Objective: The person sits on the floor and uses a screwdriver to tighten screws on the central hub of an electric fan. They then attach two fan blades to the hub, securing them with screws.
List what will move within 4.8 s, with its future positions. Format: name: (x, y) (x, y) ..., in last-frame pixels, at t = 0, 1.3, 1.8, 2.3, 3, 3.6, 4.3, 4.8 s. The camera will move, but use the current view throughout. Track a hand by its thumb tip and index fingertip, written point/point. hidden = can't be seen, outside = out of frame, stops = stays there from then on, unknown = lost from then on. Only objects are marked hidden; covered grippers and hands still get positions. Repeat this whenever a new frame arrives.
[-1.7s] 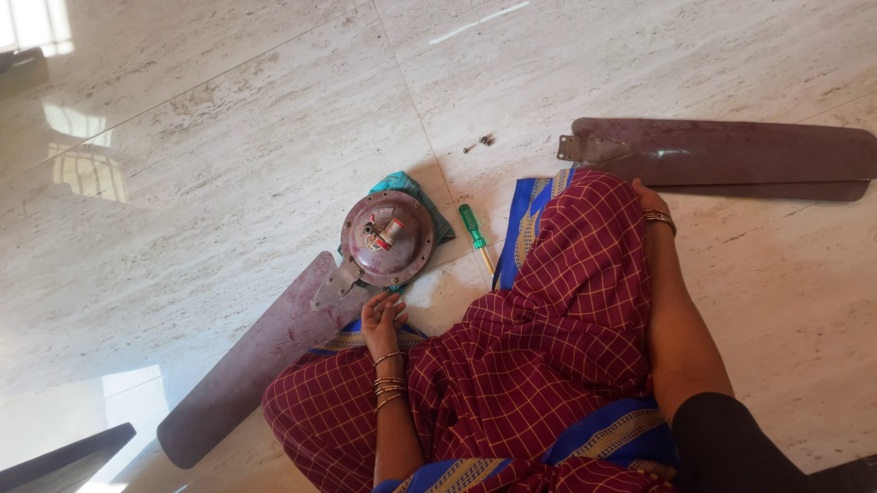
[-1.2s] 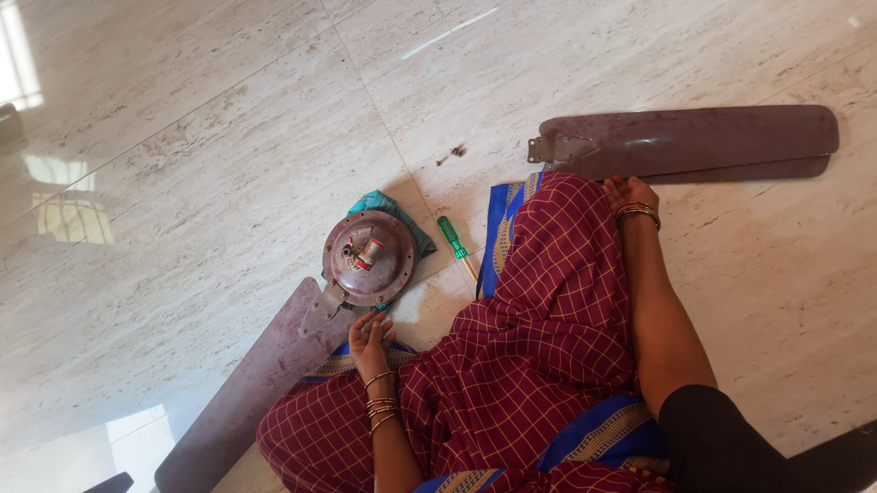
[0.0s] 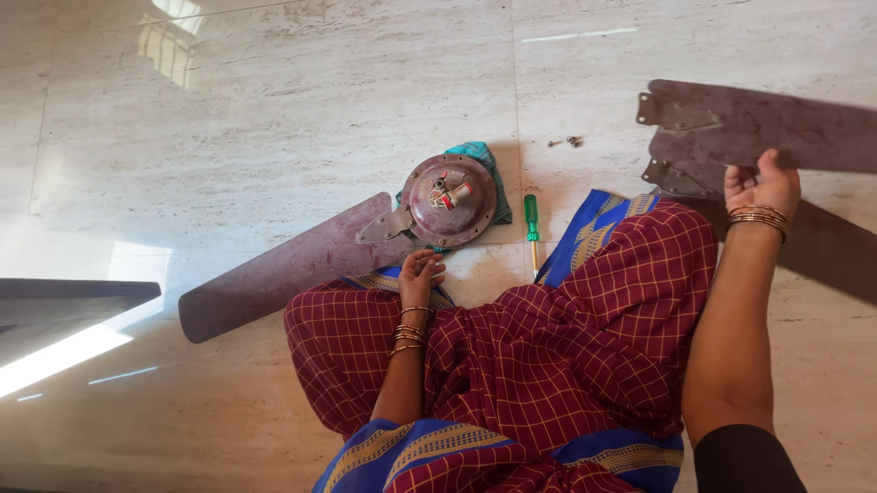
maroon fan blade with metal bracket: (774, 129) (461, 39) (458, 53) (458, 64) (459, 66) (461, 72) (468, 85) (457, 78)
left hand: (432, 260)/(430, 253) (437, 149)/(434, 138) (447, 161)/(433, 149) (451, 167)/(430, 153) (457, 169)/(428, 155) (460, 171)/(434, 161) (465, 188)/(438, 175) (462, 190)/(438, 174)
right hand: (773, 147)/(767, 151) (491, 133)/(498, 122) (487, 133)/(494, 123) (487, 136)/(496, 125) (487, 135)/(495, 125) (503, 207)/(511, 197) (494, 177)/(507, 169) (494, 173)/(500, 161)

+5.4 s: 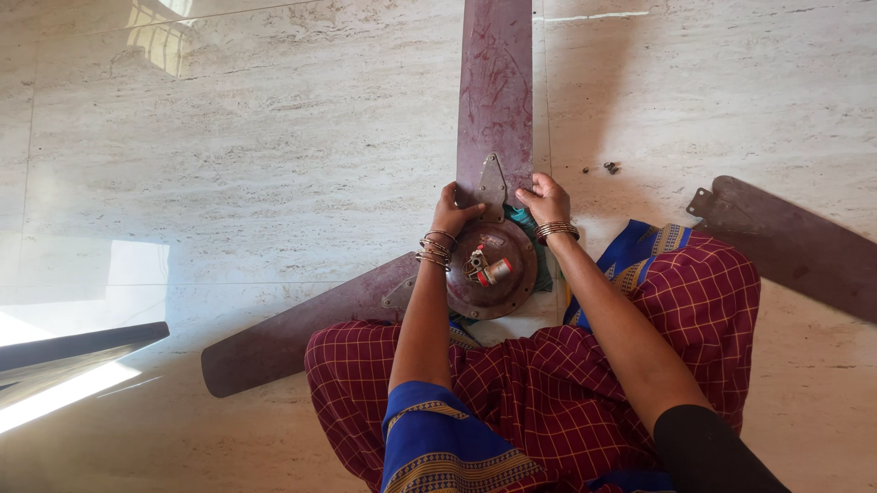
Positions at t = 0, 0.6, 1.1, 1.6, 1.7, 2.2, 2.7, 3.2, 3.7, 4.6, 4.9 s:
maroon fan blade with metal bracket: (496, 90) (495, 92) (498, 96) (499, 96) (499, 96) (502, 96) (523, 98) (516, 100) (511, 99) stops
left hand: (483, 207)/(454, 183) (482, 208)/(454, 185) (483, 209)/(454, 185) (484, 210)/(456, 185) (484, 210)/(456, 185) (471, 204)/(461, 181) (465, 199)/(463, 183) (482, 204)/(462, 185) stops

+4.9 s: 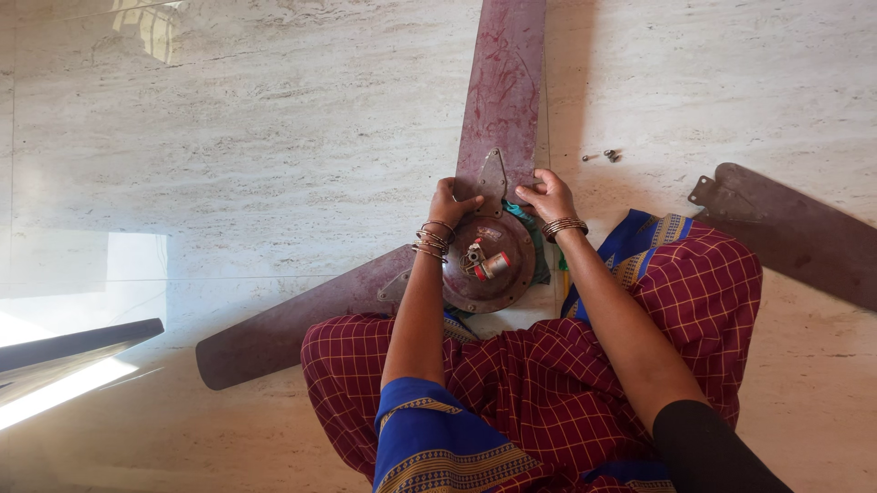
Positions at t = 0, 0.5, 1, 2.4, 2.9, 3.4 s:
small metal screw: (588, 157) (588, 157) hidden (588, 176) (536, 190) (498, 206)
right hand: (520, 189)/(531, 173) (611, 155)/(610, 152) (594, 156)/(599, 152) (585, 172)/(584, 170) (537, 193)/(535, 185) (502, 208)/(500, 202)

